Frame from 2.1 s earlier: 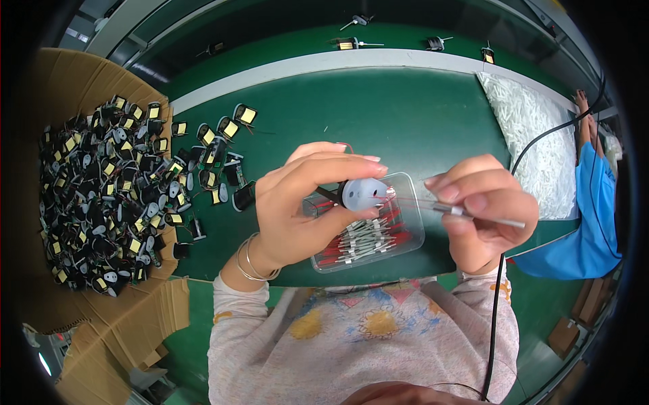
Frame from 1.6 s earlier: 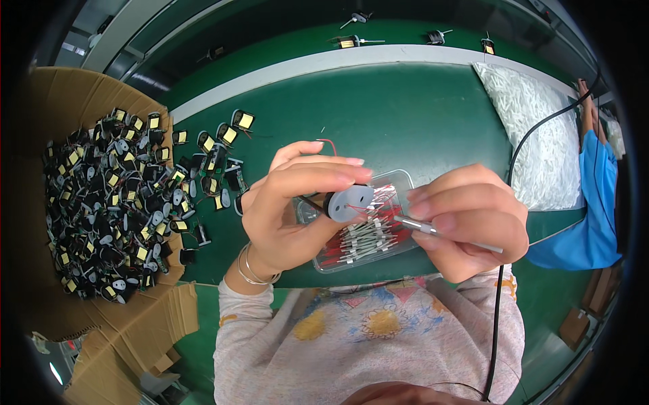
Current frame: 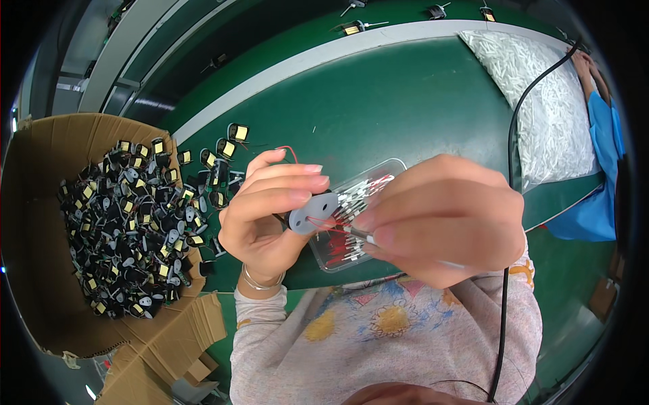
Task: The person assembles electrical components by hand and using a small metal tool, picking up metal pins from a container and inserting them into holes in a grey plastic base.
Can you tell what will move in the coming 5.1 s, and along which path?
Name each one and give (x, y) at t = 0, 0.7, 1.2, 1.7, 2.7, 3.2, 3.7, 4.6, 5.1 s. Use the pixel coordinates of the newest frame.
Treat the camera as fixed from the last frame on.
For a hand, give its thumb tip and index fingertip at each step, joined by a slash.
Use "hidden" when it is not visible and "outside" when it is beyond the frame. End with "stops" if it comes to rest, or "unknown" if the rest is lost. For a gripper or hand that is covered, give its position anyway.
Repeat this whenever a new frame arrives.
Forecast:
black component with grey plastic base: (310, 213) (334, 207) (330, 213) (328, 217) (266, 213) (273, 42) (277, 61) stops
metal pin with red wires: (375, 240) (362, 245) (355, 257) (350, 212) (319, 195) (290, 31) (293, 57) stops
black component with grey plastic base: hidden hidden hidden hidden hidden (287, 195) (287, 195) (273, 191) (283, 184)
metal pin with red wires: hidden hidden hidden hidden hidden hidden hidden (353, 162) (363, 183)
right hand: (377, 231)/(388, 227) (373, 243)/(376, 250) (372, 254)/(377, 269) (369, 209)/(361, 204) (360, 185)/(343, 176) (413, 96)/(416, 32) (399, 156)/(385, 132) (353, 182)/(346, 165) (374, 198)/(353, 172)

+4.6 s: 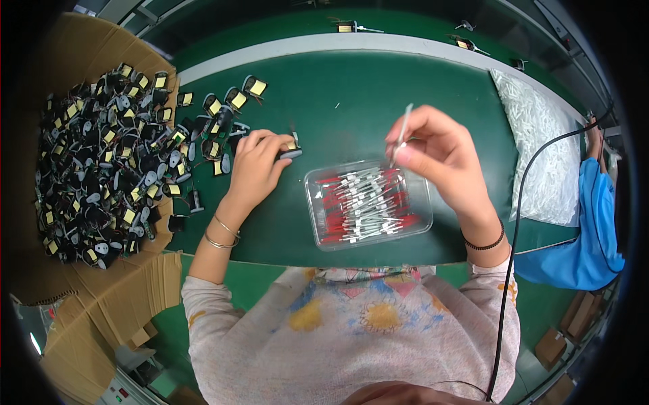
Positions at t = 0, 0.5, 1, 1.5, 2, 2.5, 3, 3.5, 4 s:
black component with grey plastic base: (289, 150) (382, 121) (381, 154) (379, 156) (393, 134) (400, 134) (397, 131) (405, 139) (407, 133)
metal pin with red wires: (401, 140) (457, 141) (427, 128) (469, 107) (486, 132) (468, 177) (429, 190) (416, 183) (402, 154)
left hand: (293, 164)/(293, 142) (382, 171)/(373, 107) (372, 224)/(381, 167) (380, 217)/(386, 164) (387, 181)/(385, 130) (381, 178)/(385, 135) (377, 171)/(370, 133) (377, 173)/(376, 140) (376, 174)/(355, 146)
right hand: (396, 157)/(392, 141) (452, 166)/(438, 138) (413, 142)/(422, 123) (448, 131)/(466, 110) (455, 164)/(487, 145) (437, 189)/(467, 174) (431, 222)/(442, 196) (413, 193)/(426, 175) (425, 188)/(420, 154)

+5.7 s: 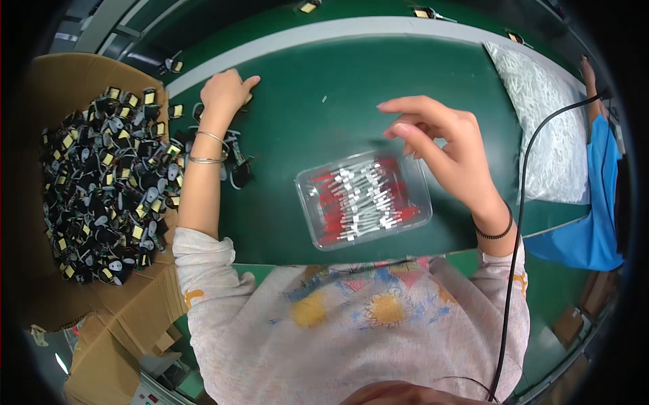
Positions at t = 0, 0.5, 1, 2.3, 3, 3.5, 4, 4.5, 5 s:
black component with grey plastic base: (243, 96) (302, 81) (296, 105) (361, 151) (357, 166) (356, 171) (346, 163) (342, 163) hidden
metal pin with red wires: hidden hidden (404, 132) (499, 129) (459, 189) (457, 178) (415, 212) (408, 204) (401, 202)
left hand: (257, 80)/(237, 88) (314, 95)/(302, 70) (299, 119)/(296, 70) (377, 191)/(368, 135) (373, 188)/(361, 140) (370, 190)/(361, 146) (371, 182)/(349, 138) (371, 179)/(344, 135) unknown
right hand: (402, 128)/(393, 119) (387, 196)/(376, 190) (396, 149)/(387, 143) (475, 140)/(500, 113) (443, 188)/(466, 170) (442, 178)/(466, 160) (414, 220)/(434, 203) (407, 220)/(428, 192) (410, 220)/(424, 202)

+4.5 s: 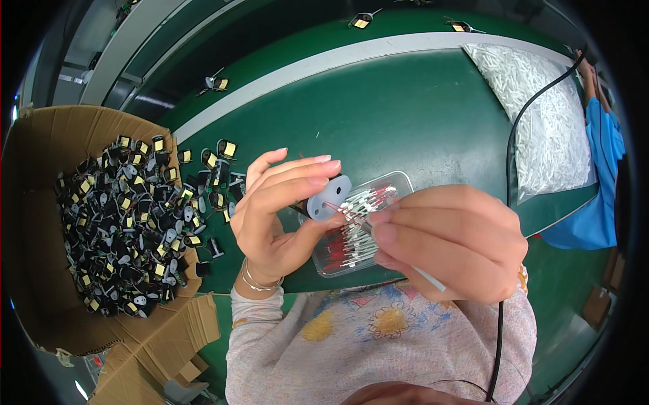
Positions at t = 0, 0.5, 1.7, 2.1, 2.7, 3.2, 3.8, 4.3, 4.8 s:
black component with grey plastic base: (327, 198) hidden (332, 205) (331, 208) (330, 211) (322, 213) (325, 213) (323, 214) (320, 216)
metal pin with red wires: (373, 233) (367, 232) (376, 227) (375, 224) (386, 225) (362, 244) (358, 242) (352, 244) (353, 247)
right hand: (379, 246)/(385, 222) (383, 246)/(384, 231) (391, 238)/(389, 224) (389, 234)/(390, 215) (393, 232)/(392, 210) (386, 248)/(386, 240) (387, 255)/(390, 243) (384, 259)/(383, 250) (381, 265)/(383, 256)

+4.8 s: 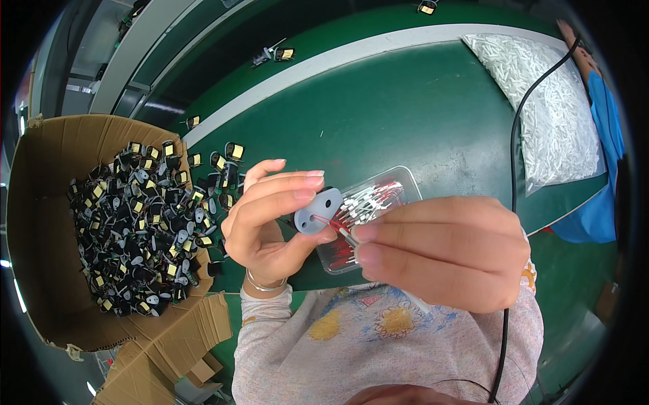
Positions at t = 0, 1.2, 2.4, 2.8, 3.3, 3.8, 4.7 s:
black component with grey plastic base: (316, 211) (325, 202) (244, 80) stops
metal pin with red wires: (353, 242) (352, 196) (259, 78) stops
black component with grey plastic base: (234, 151) (234, 151) (234, 151) (251, 145) (243, 144) (228, 170) (243, 184)
left hand: (345, 231)/(299, 193) (337, 215)/(310, 201) (242, 137)/(226, 132) (254, 134)/(241, 134) (275, 136)/(263, 125) (302, 156)/(292, 129) (317, 183)/(268, 153)
right hand: (376, 258)/(374, 248) (379, 198)/(358, 189) (395, 156)/(396, 163) (386, 194)/(382, 190) (371, 233)/(362, 221) (354, 154)/(343, 150) (365, 213)/(384, 164)

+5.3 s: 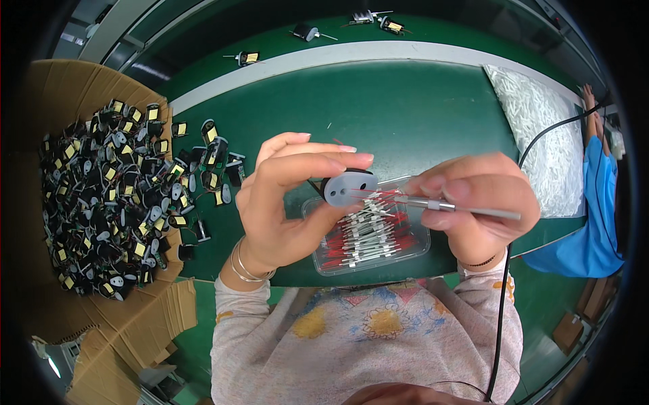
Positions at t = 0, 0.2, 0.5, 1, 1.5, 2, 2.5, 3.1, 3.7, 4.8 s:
black component with grey plastic base: (348, 188) (349, 193) (350, 195) (345, 191) (342, 192) (343, 190) (341, 195) (354, 193) (348, 187) (292, 66)
metal pin with red wires: (438, 205) (439, 207) (435, 207) (408, 241) (403, 238) (395, 236) (395, 248) (374, 202) (374, 187) (317, 57)
left hand: (360, 195)/(335, 163) (362, 198)/(339, 168) (363, 202)/(338, 171) (356, 194)/(331, 169) (356, 193)/(328, 171) (350, 192)/(327, 173) (354, 197)/(329, 176) (360, 199)/(345, 169) (356, 210)/(335, 186) (304, 70)/(300, 66)
right hand: (410, 216)/(439, 189) (414, 221)/(447, 191) (414, 213)/(439, 191) (400, 242)/(423, 234) (403, 238)/(419, 231) (399, 243)/(411, 232) (402, 259)/(410, 248) (387, 207)/(390, 196) (400, 200)/(394, 185) (430, 123)/(452, 54)

